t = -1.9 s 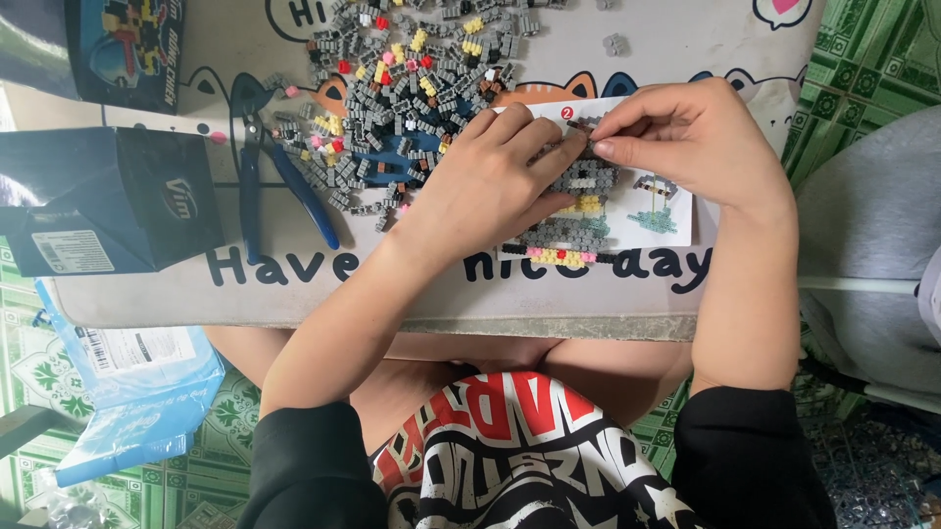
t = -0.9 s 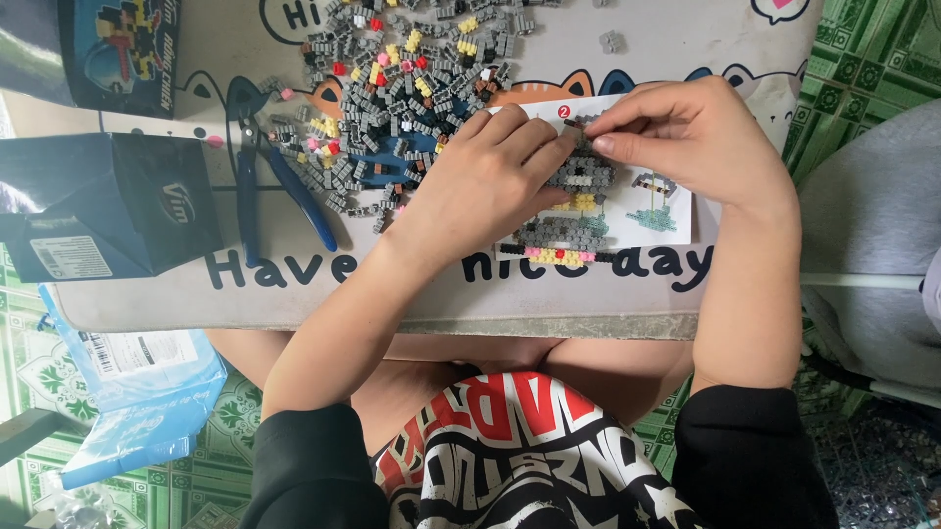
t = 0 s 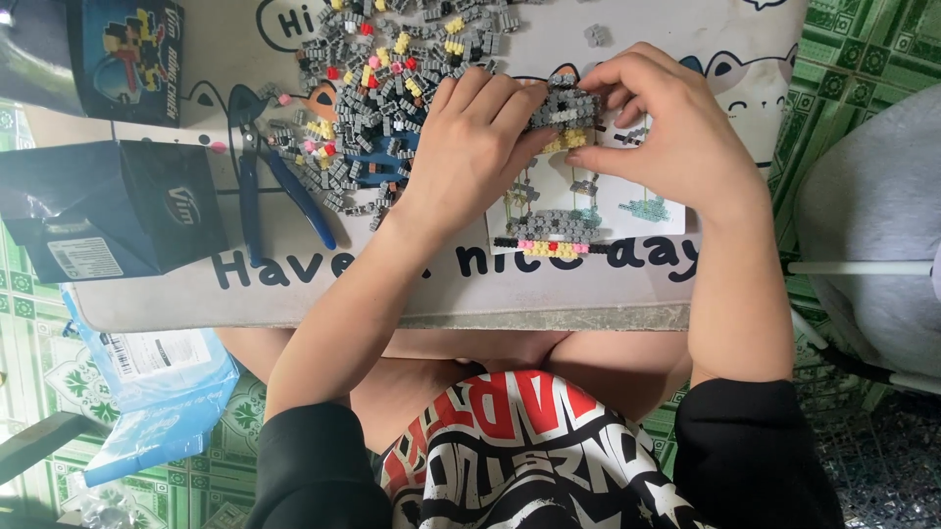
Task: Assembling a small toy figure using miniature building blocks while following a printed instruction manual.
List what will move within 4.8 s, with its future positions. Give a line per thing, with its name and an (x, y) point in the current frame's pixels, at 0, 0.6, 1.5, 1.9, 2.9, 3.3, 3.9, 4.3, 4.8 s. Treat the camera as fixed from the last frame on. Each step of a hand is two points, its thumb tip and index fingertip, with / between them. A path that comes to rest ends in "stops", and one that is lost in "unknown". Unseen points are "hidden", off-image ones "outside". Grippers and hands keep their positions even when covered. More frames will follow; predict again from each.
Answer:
gray block body with yellow feet: (563, 115) (577, 89) (569, 86) (566, 87) (564, 87) (570, 91) (570, 106) (564, 104) (553, 107)
left hand: (547, 131)/(543, 87) (540, 111)/(540, 59) (538, 125)/(540, 62) (539, 125)/(541, 62) (545, 118)/(546, 57) (543, 128)/(548, 70) (538, 145)/(559, 94) (538, 146)/(563, 59) (537, 146)/(563, 62)
right hand: (580, 159)/(584, 89) (606, 113)/(618, 74) (581, 130)/(599, 54) (591, 128)/(594, 101) (594, 100)/(591, 81) (564, 3)/outside (598, 73)/(605, 50) (593, 80)/(598, 49) (588, 76)/(583, 61)

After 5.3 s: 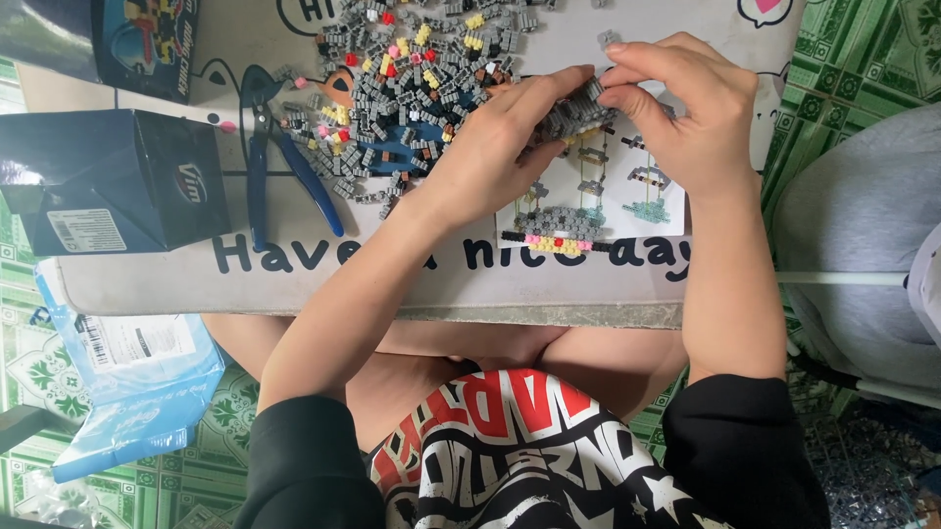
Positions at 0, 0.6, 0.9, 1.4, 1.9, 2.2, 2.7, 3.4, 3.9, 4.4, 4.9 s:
gray block body with yellow feet: (569, 113) (562, 137) (565, 145) (555, 125) (552, 142) (552, 142) (552, 142) (552, 142) (552, 142) (553, 130) (554, 127)
small gray brick piece: (600, 82) (578, 107) (574, 100) (556, 80) (561, 87) (575, 104) (575, 107) (573, 101) (575, 103) (563, 90) (555, 84)
left hand: (551, 154)/(585, 71) (565, 139)/(581, 93) (568, 116)/(574, 99) (540, 88)/(555, 72) (544, 97)/(556, 79) (556, 113)/(562, 102) (562, 118)/(565, 105) (562, 114)/(566, 92) (557, 112)/(563, 102) (546, 98)/(552, 87) (535, 91)/(547, 83)
right hand: (594, 90)/(611, 47) (598, 105)/(586, 105) (584, 98)/(581, 97) (601, 136)/(604, 124) (601, 115)/(601, 95) (584, 121)/(599, 105) (587, 126)/(591, 114) (585, 123)/(596, 102) (583, 122)/(592, 100) (554, 178)/(595, 96) (561, 167)/(574, 95)

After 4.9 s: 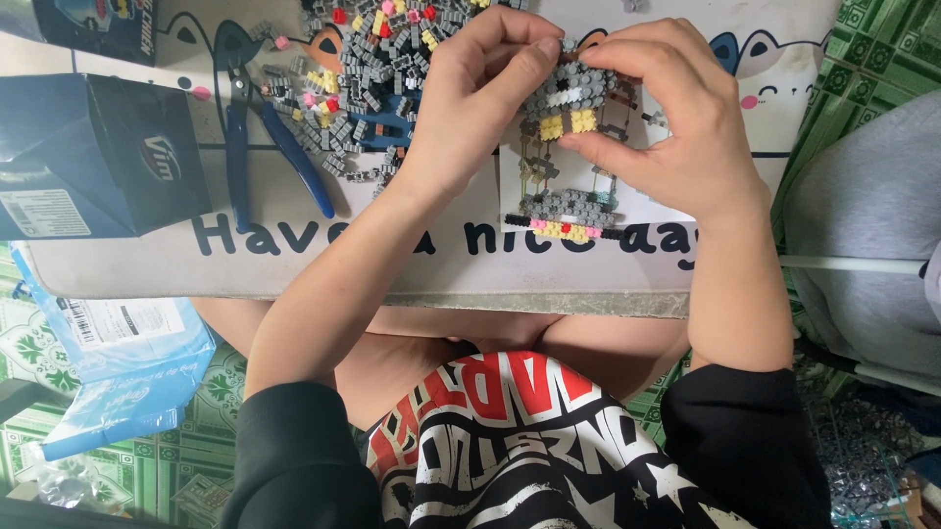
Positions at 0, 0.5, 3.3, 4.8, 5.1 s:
gray block body with yellow feet: (568, 98) (573, 99) outside stops
gray block head with pink and yellow stripe: (568, 217) (568, 217) (587, 117) (586, 31) (584, 36)
left hand: (544, 56)/(557, 46) (540, 60)/(560, 44) (571, 137)/(604, 71) (561, 73)/outside (558, 80)/outside
right hand: (569, 143)/(588, 60) (570, 140)/(594, 52) outside (656, 22)/outside (644, 32)/(624, 2)

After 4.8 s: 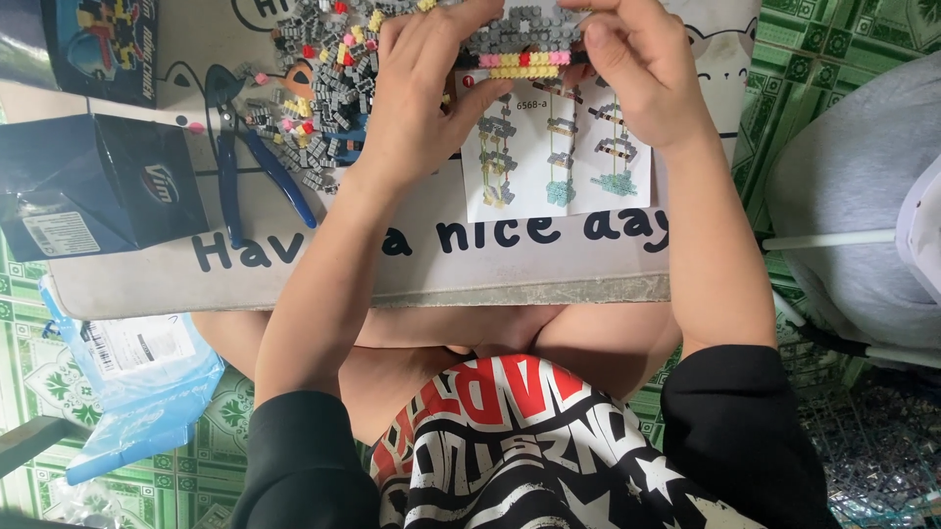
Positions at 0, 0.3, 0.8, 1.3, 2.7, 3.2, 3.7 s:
gray block head with pink and yellow stripe: (525, 46) (524, 50) (520, 52) (520, 57) (522, 93) stops
left hand: (512, 84)/(500, 10) (511, 91)/(505, 13) (505, 90)/(506, 12) (498, 96)/(506, 17) (493, 111)/(506, 47) (430, 51)/(441, 12) (445, 47)/(445, 33)
right hand: (588, 32)/(565, 1) (580, 42)/(559, 19) (573, 38)/(549, 27) (567, 49)/(552, 23) (534, 466)/(531, 457) (484, 235)/(469, 239) (573, 29)/(561, 18)

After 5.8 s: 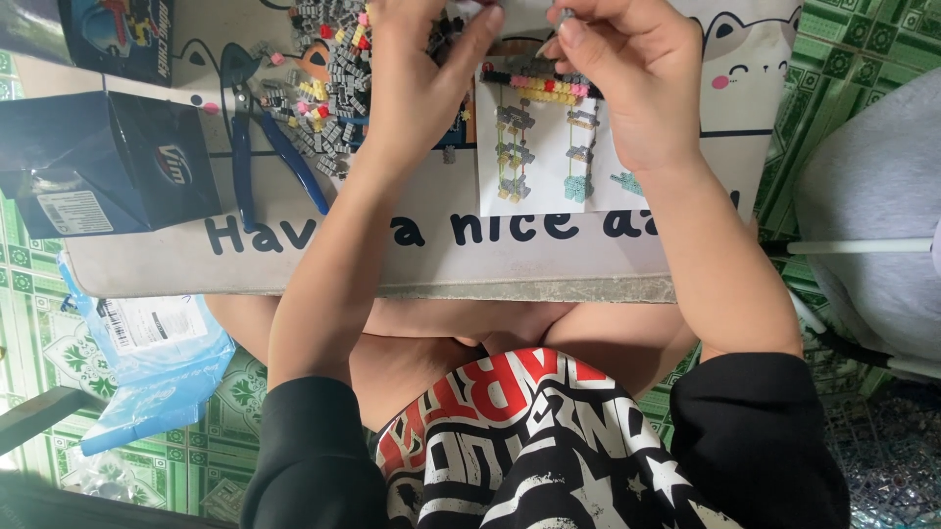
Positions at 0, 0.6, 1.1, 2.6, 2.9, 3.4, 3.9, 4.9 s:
small gray brick cluster: (565, 18) (543, 42) (543, 52) (540, 60) (539, 67) (538, 65) (551, 48) (552, 70)
left hand: (507, 23)/outside (525, 61)/(529, 42) (526, 60)/(532, 42) (528, 70)/(535, 45) (529, 73)/(529, 64) (530, 80)/(528, 74) (537, 67)/(549, 40) (532, 84)/(546, 66)
right hand: (566, 36)/(564, 6) (551, 57)/(554, 31) (550, 60)/(555, 41) (541, 75)/(568, 47) (540, 82)/(564, 60) (532, 83)/(552, 51) (561, 66)/(571, 35) (566, 78)/(559, 77)

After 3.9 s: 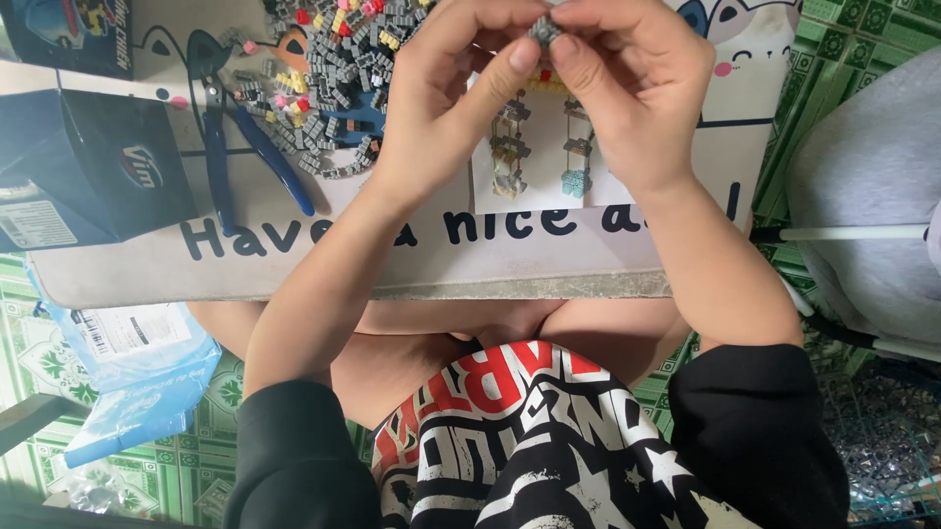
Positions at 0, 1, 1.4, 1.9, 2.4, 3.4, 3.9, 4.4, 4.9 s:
small gray brick cluster: (544, 31) (545, 54) (545, 62) (539, 63) (543, 53) (550, 16) (541, 12) (532, 7) (522, 2)
left hand: (531, 53)/(543, 22) (525, 71)/(540, 51) (526, 84)/(535, 70) (521, 81)/(525, 69) (524, 71)/(532, 60) unknown
right hand: (555, 51)/(566, 17) (560, 63)/(552, 62) (562, 76)/(554, 69) (553, 79)/(551, 70) (554, 70)/(549, 72) (555, 23)/(550, 20) (536, 31)/(528, 26) (554, 18)/(545, 17) (523, 34)/(540, 5)

